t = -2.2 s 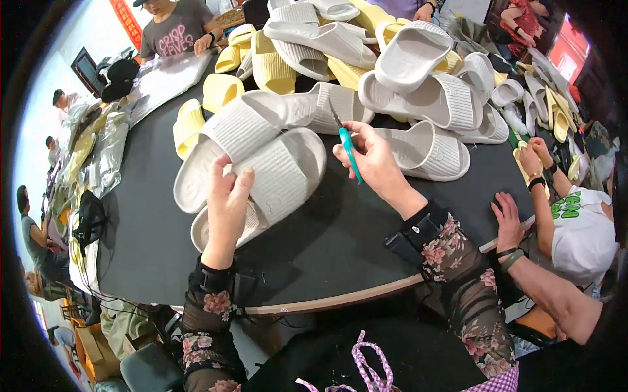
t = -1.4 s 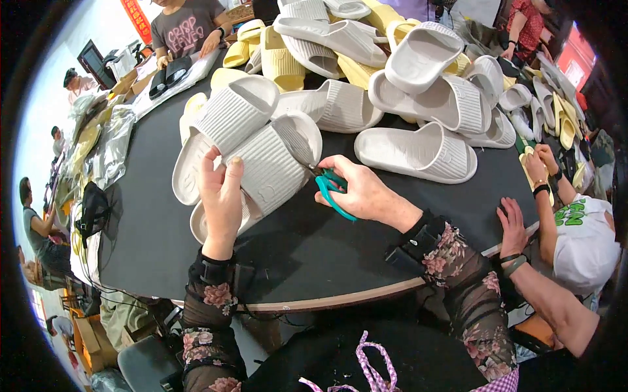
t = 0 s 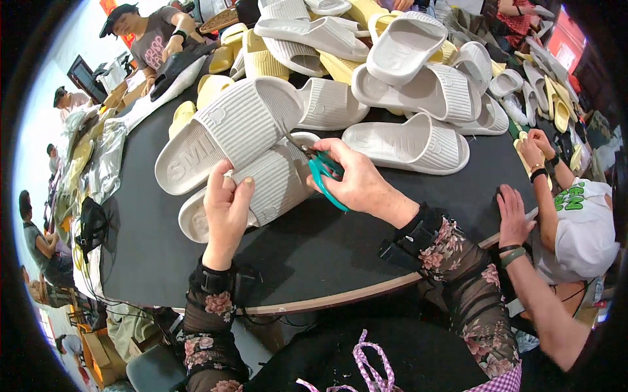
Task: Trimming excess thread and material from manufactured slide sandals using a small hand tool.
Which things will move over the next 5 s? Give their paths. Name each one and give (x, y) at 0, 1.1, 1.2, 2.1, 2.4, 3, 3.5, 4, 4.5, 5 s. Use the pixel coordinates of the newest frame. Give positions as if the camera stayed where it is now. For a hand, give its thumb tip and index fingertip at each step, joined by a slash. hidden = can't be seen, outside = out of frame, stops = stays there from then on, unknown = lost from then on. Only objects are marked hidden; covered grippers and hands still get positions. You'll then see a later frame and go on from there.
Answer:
teal-handled scissors: (318, 167) (326, 152) (326, 150) (339, 133) (339, 138) (340, 141) (344, 144) (338, 138) (334, 140) (335, 134)
pair of light gray slide sandals: (243, 157) (245, 155) (245, 154) (245, 152) (237, 152) (230, 150) (228, 151) (226, 147) (235, 149) (237, 148)
left hand: (246, 180)/(235, 160) (255, 197)/(247, 169) (257, 197)/(249, 168) (232, 177)/(229, 161) (223, 172)/(223, 160) (218, 176)/(218, 163) (213, 176)/(214, 164) (211, 170)/(211, 159) stops
right hand: (310, 180)/(317, 149) (318, 167)/(324, 135) (318, 165)/(324, 133) (332, 150)/(336, 116) (333, 155)/(336, 123) (338, 157)/(336, 127) (343, 158)/(339, 130) (338, 154)/(340, 124) stops

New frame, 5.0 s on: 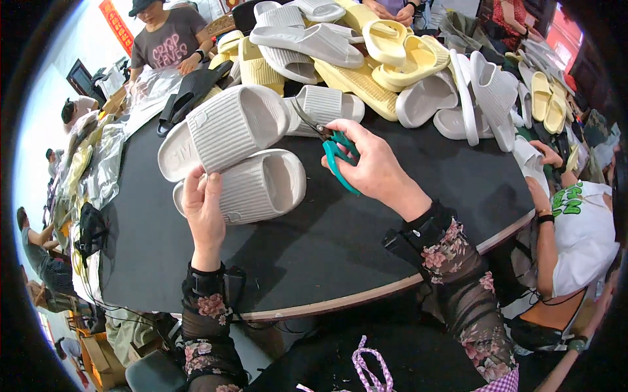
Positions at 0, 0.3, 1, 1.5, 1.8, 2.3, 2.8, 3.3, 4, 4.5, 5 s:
teal-handled scissors: (330, 141) (332, 142) (338, 138) (338, 137) (340, 138) (340, 136) (339, 136) (326, 152) (311, 193) (317, 189) (322, 185)
pair of light gray slide sandals: (234, 156) (234, 158) (250, 160) (249, 159) (249, 159) (249, 158) (241, 156) (235, 161) (317, 105) (416, 98) (410, 100)
left hand: (211, 177)/(210, 166) (219, 181)/(211, 161) (252, 196)/(236, 168) (252, 197)/(241, 172) (252, 198)/(245, 174) (253, 197)/(244, 172) (238, 191)/(222, 165) (231, 192)/(215, 164) (292, 108)/(271, 74) (417, 100)/(402, 73) (286, 112)/(287, 102)
right hand: (330, 159)/(332, 131) (337, 155)/(339, 126) (342, 152)/(347, 122) (342, 152)/(346, 122) (343, 151)/(347, 123) (345, 150)/(347, 122) (342, 148)/(346, 122) (330, 158)/(332, 139) (321, 199)/(324, 187) (332, 201)/(320, 184) (330, 190)/(324, 170)

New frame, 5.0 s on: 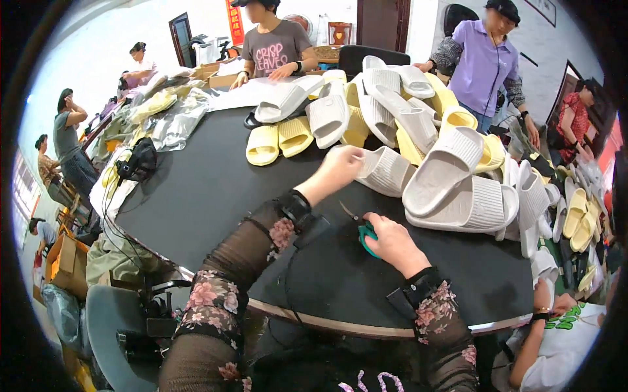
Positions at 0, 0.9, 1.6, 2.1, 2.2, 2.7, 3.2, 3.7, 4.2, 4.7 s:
teal-handled scissors: (363, 228) (358, 229) (365, 216) (363, 218) (363, 217) (370, 209) (374, 206) (369, 208) (378, 202) (362, 212)
pair of yellow slide sandals: (279, 140) (278, 139) (291, 150) (288, 159) (286, 158) (304, 200) (303, 218) (311, 217) (333, 230) (313, 187)
left hand: (359, 159)/(361, 152) (263, 136)/(262, 138) (269, 165)/(279, 164) (262, 149)/(255, 139) (268, 155)/(263, 146) (281, 218)/(294, 205) (272, 225)/(277, 216) (288, 210)/(293, 194) (302, 231)/(314, 214) (296, 189)/(297, 166)
right hand: (367, 235)/(369, 218) (362, 237)/(364, 220) (365, 223)/(370, 206) (364, 224)/(368, 207) (364, 224)/(368, 207) (365, 216)/(374, 198) (367, 211)/(378, 195) (367, 213)/(375, 197) (374, 208)/(383, 192) (356, 220)/(366, 199)

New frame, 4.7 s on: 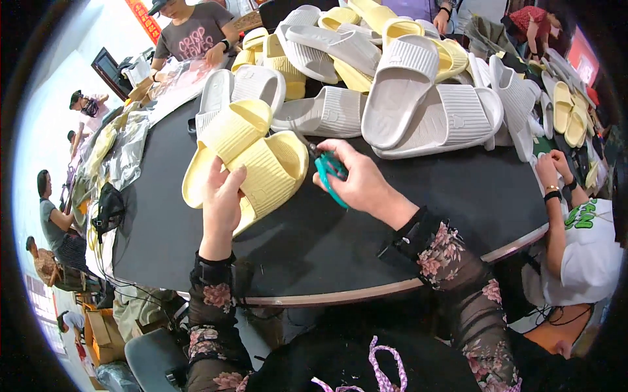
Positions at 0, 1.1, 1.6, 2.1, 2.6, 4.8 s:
teal-handled scissors: (323, 166) (312, 186) (312, 186) (312, 183) (314, 171) (337, 151)
pair of yellow slide sandals: (245, 165) (240, 162) (242, 162) (243, 161) (250, 158) (258, 162)
left hand: (243, 169)/(237, 144) (241, 181)/(223, 151) (243, 184)/(225, 152) (246, 188)/(227, 153) (257, 195)/(243, 158) (268, 202)/(261, 167)
right hand: (320, 177)/(323, 149) (316, 198)/(312, 174) (313, 199)/(312, 176) (313, 197)/(312, 174) (314, 188)/(316, 155) (343, 162)/(344, 135)

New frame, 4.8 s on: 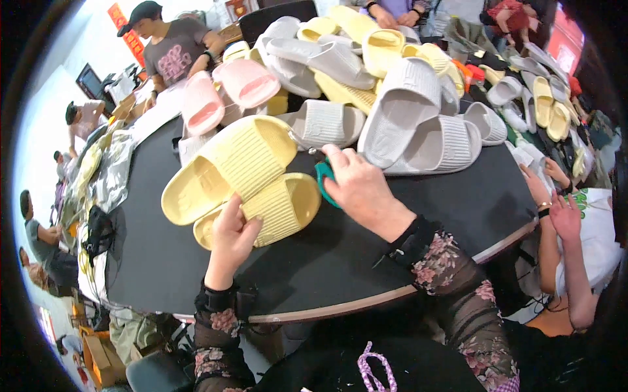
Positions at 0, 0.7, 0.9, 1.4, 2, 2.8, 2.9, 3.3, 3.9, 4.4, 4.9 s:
teal-handled scissors: (322, 167) (315, 174) (312, 179) (312, 184) (310, 184) (314, 184) (315, 186) (315, 184) (318, 183) (322, 181) (311, 185)
pair of yellow slide sandals: (243, 182) (242, 184) (241, 185) (240, 184) (239, 183) (241, 183) (242, 182) (237, 177) (418, 114) (453, 154) (446, 154)
left hand: (256, 223)/(247, 187) (236, 214)/(224, 182) (236, 214)/(223, 182) (235, 212)/(223, 182) (236, 213)/(219, 183) (241, 215)/(221, 183) (242, 217)/(224, 183) (231, 204)/(212, 172) (439, 127)/(421, 97) (470, 199)/(476, 165) (242, 360)/(202, 86)
right hand: (328, 177)/(328, 151) (318, 185)/(325, 168) (319, 190)/(324, 176) (324, 191)/(326, 181) (322, 190)/(323, 181) (324, 193)/(325, 181) (323, 195)/(327, 181) (323, 193)/(328, 179) (308, 186)/(304, 176) (384, 248)/(380, 235) (323, 192)/(324, 179)

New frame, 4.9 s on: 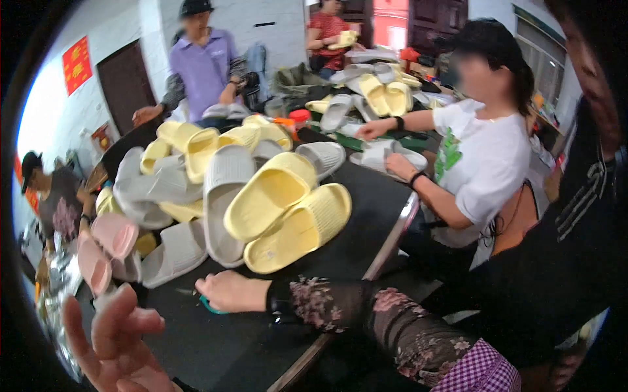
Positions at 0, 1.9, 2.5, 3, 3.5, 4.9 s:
teal-handled scissors: (202, 297) (211, 293) (208, 294) (192, 278) (186, 314) (192, 326)
pair of pink slide sandals: (104, 248) (104, 248) (107, 245) (157, 302) (157, 316) (160, 313)
right hand: (214, 298)/(210, 288) (219, 298)/(212, 284) (217, 298)/(214, 286) (188, 289)/(182, 272) (187, 318)/(185, 317) (192, 327)/(191, 334)

